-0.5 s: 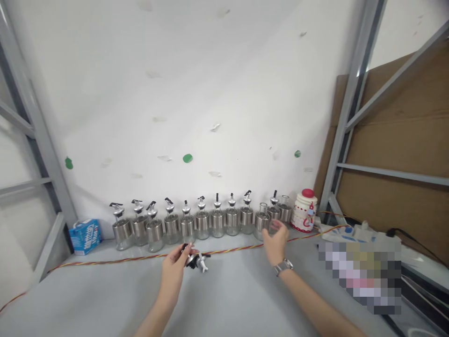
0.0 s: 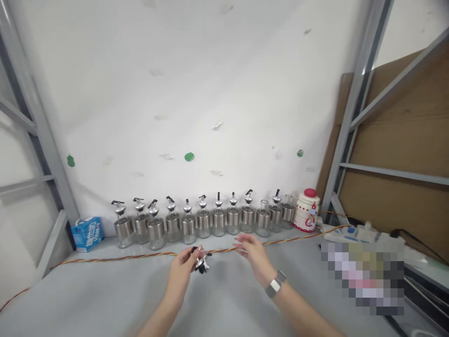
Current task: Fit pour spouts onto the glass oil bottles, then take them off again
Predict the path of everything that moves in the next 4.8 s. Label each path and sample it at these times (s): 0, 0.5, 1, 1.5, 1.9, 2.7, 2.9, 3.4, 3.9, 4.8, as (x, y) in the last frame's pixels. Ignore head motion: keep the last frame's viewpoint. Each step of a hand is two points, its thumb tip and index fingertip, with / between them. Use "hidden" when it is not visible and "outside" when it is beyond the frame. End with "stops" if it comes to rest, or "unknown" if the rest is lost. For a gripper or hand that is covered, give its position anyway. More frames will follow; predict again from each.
chrome pour spout: (200, 262) (212, 272) (212, 278) (214, 278) (211, 271) (213, 267) (219, 270) (205, 265) (194, 255) (224, 266)
black spout stopper: hidden (214, 279) (215, 285) (216, 284) (214, 277) (217, 270) (224, 271) (220, 268) (230, 259) (231, 257)
black spout lever: (193, 250) (208, 257) (208, 262) (211, 261) (205, 257) (204, 257) (210, 264) hidden hidden (218, 265)
left hand: (202, 248)/(204, 249) (215, 258)/(218, 257) (218, 261)/(219, 266) (219, 263)/(222, 269) (213, 258)/(214, 257) (212, 258)/(213, 255) (219, 266)/(219, 265) (201, 255)/(203, 252) (189, 247)/(191, 245) (222, 278)/(217, 253)
right hand: (242, 242)/(241, 237) (212, 284)/(211, 288) (211, 290)/(214, 302) (212, 292)/(216, 302) (212, 286)/(209, 287) (224, 260)/(215, 284) (224, 261)/(227, 283) (221, 272)/(223, 275) (232, 254)/(237, 263) (227, 255)/(226, 284)

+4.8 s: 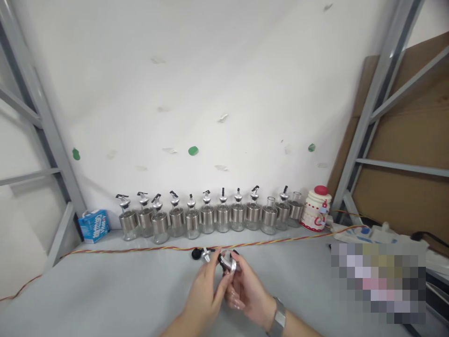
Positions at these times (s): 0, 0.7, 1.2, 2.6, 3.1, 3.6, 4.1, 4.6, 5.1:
chrome pour spout: (228, 263) (228, 272) (226, 267) (227, 283) (229, 287) (225, 279) (222, 278) (225, 284) (227, 282)
black spout lever: (222, 261) (221, 267) (222, 262) (221, 285) hidden hidden hidden hidden hidden
left hand: (226, 275)/(221, 250) (227, 275)/(223, 261) (223, 267)/(225, 257) (222, 269)/(219, 283) (224, 273)/(220, 290) (220, 268)/(219, 281) (218, 267)/(218, 279) (220, 275)/(220, 285) (222, 274)/(222, 285)
right hand: (230, 252)/(229, 282) (228, 255)/(227, 274) (228, 255)/(227, 270) (232, 291)/(224, 284) (230, 289)/(225, 288) (225, 281)/(222, 278) (225, 281)/(222, 280) (228, 287)/(227, 287) (228, 285)/(226, 286)

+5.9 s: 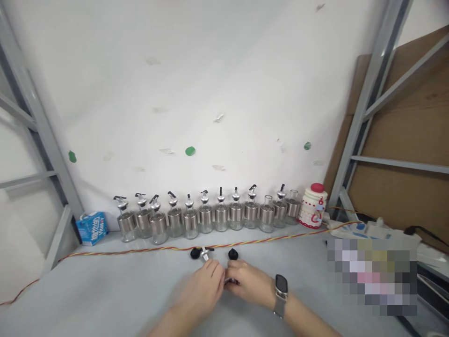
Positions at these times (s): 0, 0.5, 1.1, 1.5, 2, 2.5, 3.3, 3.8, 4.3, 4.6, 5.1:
chrome pour spout: (230, 280) (236, 266) (236, 265) (232, 254) (234, 259) (229, 279) (230, 280) (230, 276) (232, 270) (227, 259) (219, 255)
black spout lever: hidden (229, 267) (227, 266) (228, 251) (229, 252) (224, 273) hidden hidden (199, 248) (189, 249) (182, 249)
left hand: (219, 273)/(221, 280) (191, 247)/(191, 251) (188, 243)/(189, 252) (196, 255)/(188, 264) (205, 259)/(201, 260) (228, 283)/(229, 260) (221, 273)/(225, 277) (226, 267)/(233, 265) (195, 236)/(199, 244) (191, 239)/(190, 245) (189, 241)/(189, 245)
right hand: (230, 282)/(227, 285) (236, 267)/(233, 270) (234, 268)/(234, 271) (227, 258)/(229, 268) (229, 270)/(227, 263) (226, 308)/(223, 282) (226, 284)/(224, 290) (229, 272)/(226, 276) (230, 278)/(228, 267) (234, 269)/(227, 248) (234, 266)/(226, 257)

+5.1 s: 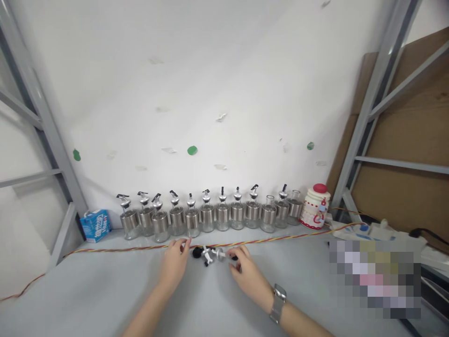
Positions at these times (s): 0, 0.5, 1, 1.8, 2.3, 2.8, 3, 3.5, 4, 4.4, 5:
black spout lever: (183, 247) (186, 251) (185, 247) (186, 250) (186, 249) (187, 250) (187, 250) (187, 254) (186, 259) stops
glass oil bottle with steel sleeve: (282, 213) (282, 213) (282, 213) (282, 213) (282, 211) (284, 212) (296, 209) (234, 265) (233, 283) (231, 305) (224, 290)
chrome pour spout: (283, 193) (283, 193) (283, 193) (283, 193) (283, 193) (283, 194) (293, 190) (235, 232) (224, 236) (203, 261) (202, 258)
left hand: (190, 240)/(190, 243) (186, 251)/(187, 248) (183, 248)/(187, 250) (190, 245)/(190, 245) (188, 243)/(190, 240) (190, 243)/(193, 237) (191, 241)/(192, 234) (199, 250)/(198, 236) (212, 249)/(220, 244) (218, 258)/(227, 250) (220, 249)/(222, 256)
right hand: (234, 265)/(227, 256) (235, 264)/(227, 259) (235, 266)/(226, 262) (254, 235)/(253, 221) (284, 210)/(290, 204) (281, 198)/(284, 201) (286, 198)/(292, 196) (234, 243)/(233, 241) (224, 285)/(222, 266) (234, 304)/(218, 313) (224, 314)/(221, 295)

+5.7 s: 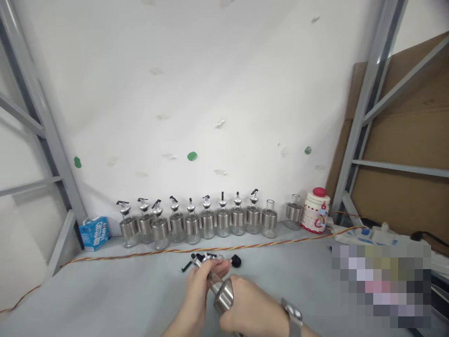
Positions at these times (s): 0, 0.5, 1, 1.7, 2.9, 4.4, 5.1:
glass oil bottle with steel sleeve: (225, 298) (234, 275) (265, 243) (261, 239) stops
chrome pour spout: (199, 264) (196, 265) (211, 271) (219, 277) (229, 280) (226, 271) (226, 273)
left hand: (217, 259)/(222, 261) (205, 249)/(207, 247) (228, 266)/(221, 267) (223, 282)/(220, 274) (224, 278)/(222, 285) (224, 266)/(222, 278) (220, 271)/(220, 278)
right hand: (230, 319)/(224, 303) (244, 283)/(230, 268) (254, 235)/(262, 229) (227, 272)/(228, 278) (227, 265)/(233, 287) (231, 262)/(230, 281) (231, 256)/(228, 284)

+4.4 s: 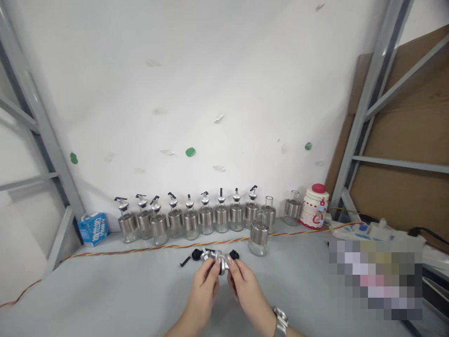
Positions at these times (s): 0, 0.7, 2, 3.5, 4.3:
chrome pour spout: (224, 266) (224, 268) (227, 267) (221, 268) (205, 266)
black spout stopper: (220, 267) (218, 268) (179, 255) stops
left hand: (221, 261)/(220, 273) (217, 266)/(218, 273) (211, 256)/(210, 248) (221, 265)/(222, 271) (205, 245)/(209, 257)
right hand: (229, 257)/(227, 275) (229, 251)/(225, 278) (229, 251)/(234, 275) (228, 271)/(229, 265) (223, 281)/(230, 292)

